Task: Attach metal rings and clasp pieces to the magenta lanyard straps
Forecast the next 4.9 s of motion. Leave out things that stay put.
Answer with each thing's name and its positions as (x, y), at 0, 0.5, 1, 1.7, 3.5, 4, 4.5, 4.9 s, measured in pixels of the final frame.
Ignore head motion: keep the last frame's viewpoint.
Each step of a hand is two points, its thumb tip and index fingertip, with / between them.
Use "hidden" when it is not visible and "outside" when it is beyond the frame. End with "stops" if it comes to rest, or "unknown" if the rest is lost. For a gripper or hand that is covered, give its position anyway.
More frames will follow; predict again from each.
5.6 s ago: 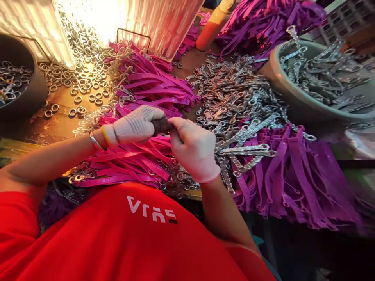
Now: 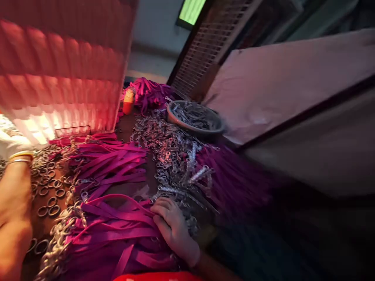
right hand: (158, 218)/(151, 216) (176, 187)/(170, 184) (170, 174)/(169, 174) (114, 271)/(102, 275) (30, 269)/(40, 267) outside outside outside

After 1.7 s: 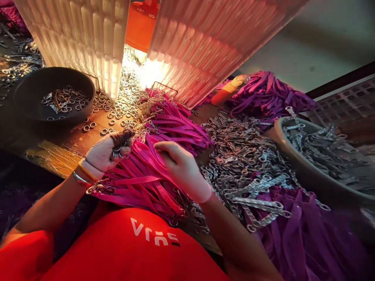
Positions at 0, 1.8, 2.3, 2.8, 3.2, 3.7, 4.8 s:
handful of metal rings: (119, 148) (110, 133) (98, 122) (108, 133) (118, 144) (132, 161) (138, 159)
magenta lanyard strap: hidden hidden hidden (114, 188) (149, 179) (161, 170) (156, 173)
left hand: (131, 135)/(130, 139) (123, 119)/(117, 125) (97, 114)/(95, 113) unknown
right hand: (162, 152)/(155, 149) (124, 123)/(124, 129) (127, 188)/(131, 192) (128, 188)/(133, 191) (143, 164)/(141, 169) (157, 146)/(151, 142) (151, 158)/(151, 154)

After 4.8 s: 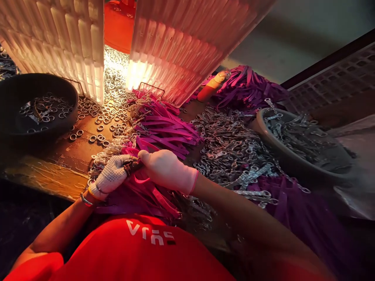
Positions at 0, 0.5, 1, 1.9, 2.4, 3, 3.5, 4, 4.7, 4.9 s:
handful of metal rings: (129, 168) (144, 167) (160, 165) (183, 182) (185, 184) (184, 182) hidden hidden (169, 173) hidden
magenta lanyard strap: (146, 184) (174, 146) (199, 147) (199, 147) (199, 147) (199, 147) hidden hidden hidden hidden
flat metal clasp piece: hidden hidden (227, 186) (192, 167) (200, 171) (197, 164) (196, 162) (202, 172) (181, 165) (180, 163)
right hand: (142, 165)/(142, 160) (129, 177)/(133, 164) (228, 187)/(222, 184) (192, 167)/(185, 164) (207, 176)/(198, 166) (198, 175)/(192, 182) (208, 162)/(201, 165) (217, 170)/(211, 162) (188, 169)/(182, 164) (187, 169)/(183, 166)

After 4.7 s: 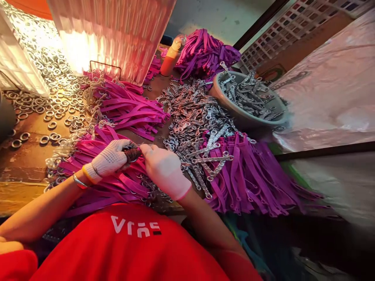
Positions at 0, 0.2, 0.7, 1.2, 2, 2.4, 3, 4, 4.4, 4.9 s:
handful of metal rings: (127, 162) hidden hidden hidden (116, 167) (128, 170) (131, 178) (129, 176) (131, 168) hidden
magenta lanyard strap: (117, 137) (115, 136) (120, 140) (124, 141) (125, 140) hidden hidden hidden hidden hidden
flat metal clasp piece: (139, 151) (139, 149) (140, 154) (151, 155) hidden hidden hidden hidden hidden hidden
flat metal clasp piece: hidden hidden hidden hidden (160, 173) (161, 159) (133, 156) (140, 161) (143, 154) (169, 147)
left hand: (138, 152)/(134, 157) (138, 153)/(135, 158) (130, 160)/(132, 163) (126, 162)/(135, 161) (127, 153)/(134, 149) (138, 152)/(143, 155) (138, 170)/(137, 176) (143, 165)/(141, 167) (144, 160)/(141, 162) (160, 129)/(162, 132)
right hand: (146, 153)/(143, 149) (146, 153)/(145, 150) (143, 159)/(144, 148) (140, 169)/(144, 163) (169, 175)/(165, 171) (169, 163)/(166, 161) (135, 159)/(129, 149) (143, 163)/(140, 161) (149, 156)/(142, 159) (167, 148)/(163, 156)

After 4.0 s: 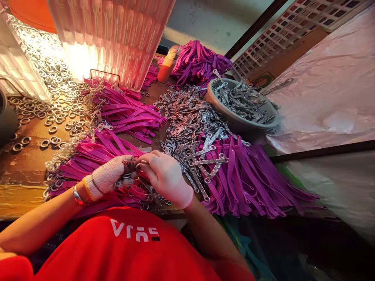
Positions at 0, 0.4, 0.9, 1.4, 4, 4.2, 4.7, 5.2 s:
handful of metal rings: (127, 177) (129, 170) hidden hidden (128, 183) (123, 179) (123, 175) (123, 170)
flat metal clasp piece: (138, 163) (141, 156) (165, 149) (163, 150) (129, 164) (136, 158) (135, 163) (141, 168)
left hand: (141, 167)/(139, 169) (142, 161)/(139, 164) (157, 133)/(159, 135) (163, 130)/(161, 134) (139, 174)/(138, 171) (133, 164)/(131, 168) (134, 160)/(131, 167) (171, 122)/(170, 120)
right hand: (141, 164)/(138, 163) (146, 158)/(140, 161) (164, 150)/(160, 158) (165, 154)/(160, 147) (132, 164)/(126, 159) (137, 160)/(134, 153) (136, 165)/(139, 171) (141, 169)/(140, 172)

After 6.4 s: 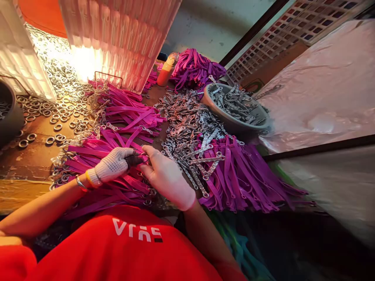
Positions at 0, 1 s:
handful of metal rings: (121, 157) (103, 160)
left hand: (139, 160)/(137, 166) (117, 146)/(120, 147)
right hand: (143, 161)/(141, 147) (187, 156)/(183, 155)

